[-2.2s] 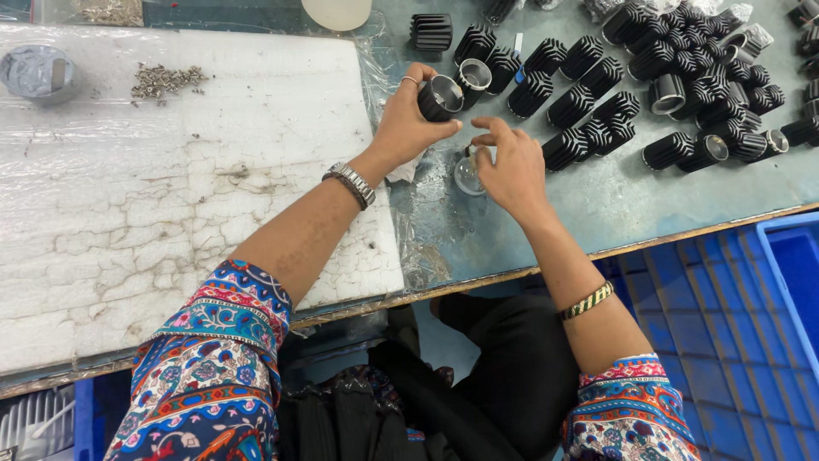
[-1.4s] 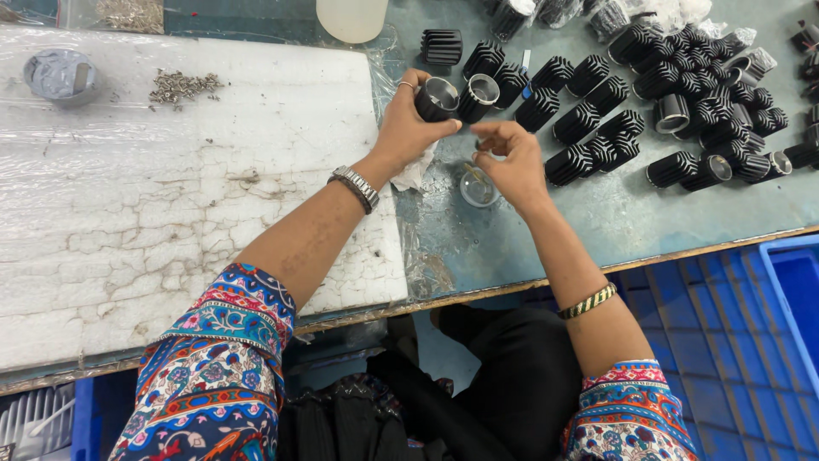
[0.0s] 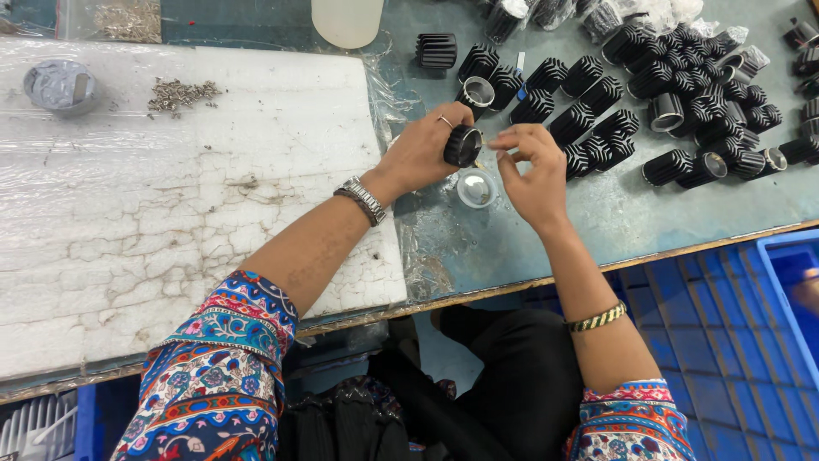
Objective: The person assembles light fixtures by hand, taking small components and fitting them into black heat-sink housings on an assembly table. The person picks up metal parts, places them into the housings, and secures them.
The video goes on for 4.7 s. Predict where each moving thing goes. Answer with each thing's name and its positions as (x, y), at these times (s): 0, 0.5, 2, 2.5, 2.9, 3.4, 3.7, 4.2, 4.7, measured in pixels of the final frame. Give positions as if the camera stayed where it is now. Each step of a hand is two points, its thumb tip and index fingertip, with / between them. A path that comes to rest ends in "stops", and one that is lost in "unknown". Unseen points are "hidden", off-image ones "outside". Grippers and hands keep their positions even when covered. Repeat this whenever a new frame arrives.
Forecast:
black finned heat-sink housing: (462, 146) (464, 142) (453, 141) (473, 160) (466, 159) (462, 143) stops
small thin metal pick: (486, 145) (486, 153) (490, 169) (498, 176) (489, 176) (491, 143) (484, 139) stops
left hand: (470, 157)/(466, 122) (469, 155)/(474, 117) (450, 150)/(463, 116) (470, 169)/(486, 135) (460, 178)/(476, 141) (462, 167)/(468, 131) (461, 162)/(463, 129) (461, 162)/(459, 119) (460, 152)/(466, 114)
right hand: (500, 151)/(492, 140) (473, 168)/(472, 149) (512, 182)/(501, 170) (506, 160)/(500, 171) (493, 185)/(497, 174) (501, 138)/(505, 134) (492, 135)/(499, 135) (498, 132)/(490, 107) (489, 133)/(489, 121)

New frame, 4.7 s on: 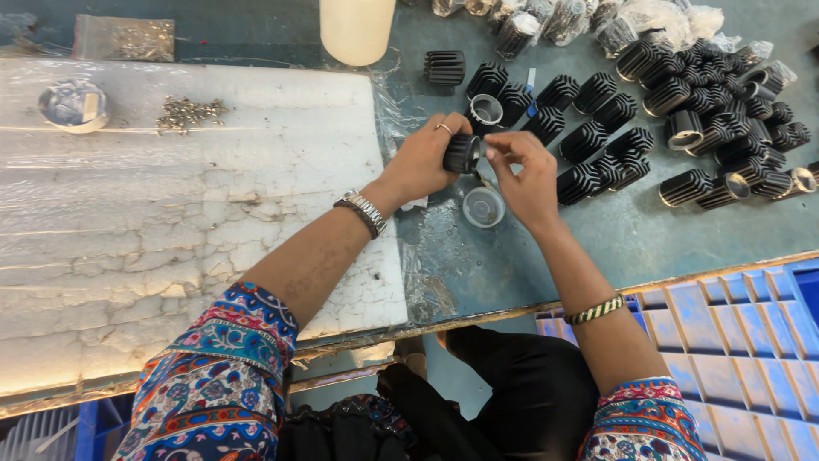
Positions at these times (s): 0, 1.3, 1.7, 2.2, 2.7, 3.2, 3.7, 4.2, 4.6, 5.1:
black finned heat-sink housing: (462, 154) (458, 135) (460, 144) (447, 130) (457, 134) (454, 136) (464, 147) (462, 147) (461, 132) (467, 137)
small thin metal pick: (484, 152) (478, 148) (480, 151) (483, 155) (485, 159) (484, 165) (483, 171) (485, 169) (494, 172) (499, 195)
left hand: (461, 168)/(465, 131) (457, 144)/(464, 112) (459, 150)/(466, 119) (444, 133)/(451, 104) (451, 149)/(462, 109) (466, 164)/(455, 126) (471, 177)/(466, 134) (469, 177)/(465, 141) (469, 162)/(465, 128) (472, 165)/(469, 132)
right hand: (488, 150)/(488, 138) (488, 159)/(490, 146) (477, 158)/(485, 148) (493, 144)/(492, 133) (494, 158)/(494, 156) (501, 166)/(487, 146) (488, 171)/(492, 166) (491, 167)/(499, 168) (504, 181)/(497, 165) (504, 197)/(503, 187)

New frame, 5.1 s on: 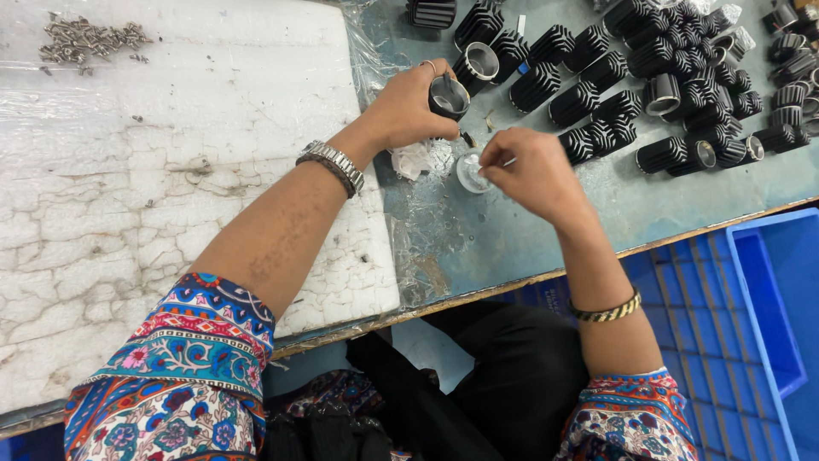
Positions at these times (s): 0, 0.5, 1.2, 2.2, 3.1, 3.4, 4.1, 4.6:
black finned heat-sink housing: (448, 99) (460, 116) (467, 133) (469, 128) (472, 126) (469, 124) (458, 112) (460, 100)
small thin metal pick: (481, 168) (472, 153) hidden (487, 110) (496, 130) (486, 147) (480, 130) hidden
left hand: (453, 132)/(450, 93) (463, 137)/(470, 94) (472, 156)/(474, 110) (463, 153)/(478, 106) (464, 155)/(482, 100) (458, 144)/(482, 102) (449, 127)/(470, 84) (462, 125)/(469, 74)
right hand: (487, 170)/(486, 159) (476, 155)/(479, 164) (478, 134)/(480, 119) (502, 127)/(500, 114) (518, 135)/(503, 127) (486, 157)/(490, 119) (490, 153)/(484, 133) (520, 126)/(517, 112)

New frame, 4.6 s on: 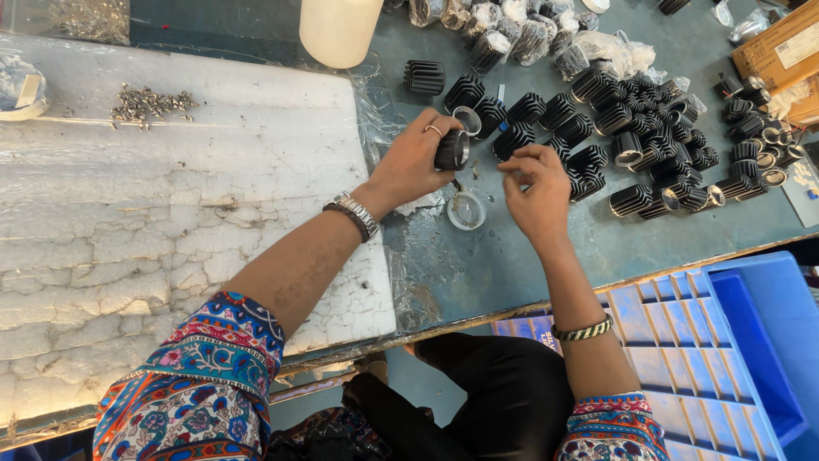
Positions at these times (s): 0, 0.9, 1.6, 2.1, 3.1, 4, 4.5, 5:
black finned heat-sink housing: (452, 150) (459, 165) (457, 163) (451, 160) (448, 159) (442, 158) (442, 156) (438, 150)
left hand: (454, 171)/(459, 129) (462, 180)/(462, 141) (460, 189)/(463, 137) (457, 185)/(451, 137) (456, 180)/(445, 131) (452, 176)/(438, 132) stops
right hand: (505, 172)/(501, 160) (458, 190)/(466, 173) (466, 175)/(479, 168) (462, 181)/(473, 164) (454, 180)/(461, 148) (452, 161)/(458, 150) (454, 155)/(460, 152) (460, 164)/(465, 144)

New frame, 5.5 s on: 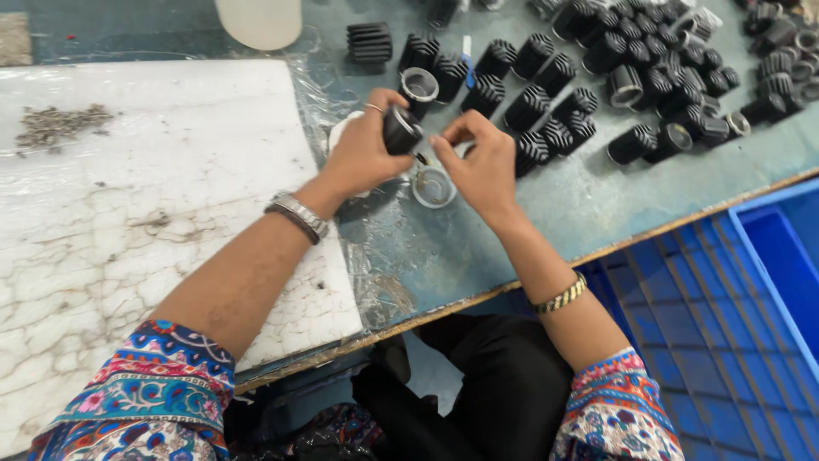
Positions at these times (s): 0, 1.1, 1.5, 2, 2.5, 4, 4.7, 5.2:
left hand: (410, 158)/(397, 102) (417, 170)/(413, 121) (410, 153)/(406, 111) (412, 149)/(411, 104) (399, 140)/(393, 104) (400, 143)/(403, 109) (407, 158)/(405, 113) (411, 160)/(404, 118)
right hand: (437, 138)/(450, 139) (439, 132)/(433, 113) (446, 139)/(454, 130) (429, 138)/(428, 124) (410, 132)/(404, 121) (408, 124)/(414, 98) (431, 126)/(423, 114) (434, 135)/(423, 122)

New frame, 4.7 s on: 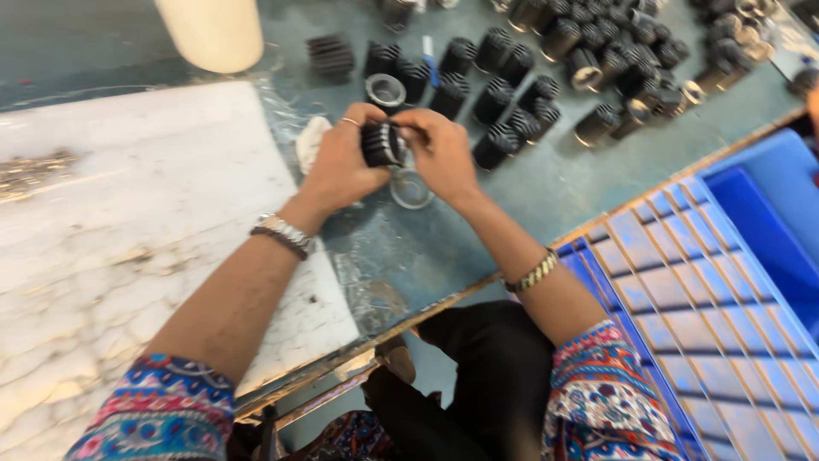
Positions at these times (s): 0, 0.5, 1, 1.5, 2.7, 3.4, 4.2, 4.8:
small thin metal pick: hidden hidden (401, 135) (395, 132) (396, 129) (396, 127) (425, 140) (423, 144)
left hand: (386, 165)/(379, 121) (390, 167)/(378, 127) (390, 169)/(383, 128) (398, 171)/(387, 128) (393, 162)/(388, 126) (389, 168)/(383, 124) (395, 163)/(390, 117) (406, 157)/(385, 123)
right hand: (406, 132)/(397, 121) (410, 139)/(398, 128) (407, 138)/(398, 132) (406, 133)/(393, 127) (404, 136)/(397, 124) (405, 132)/(391, 124) (437, 115)/(428, 100) (436, 113)/(436, 140)

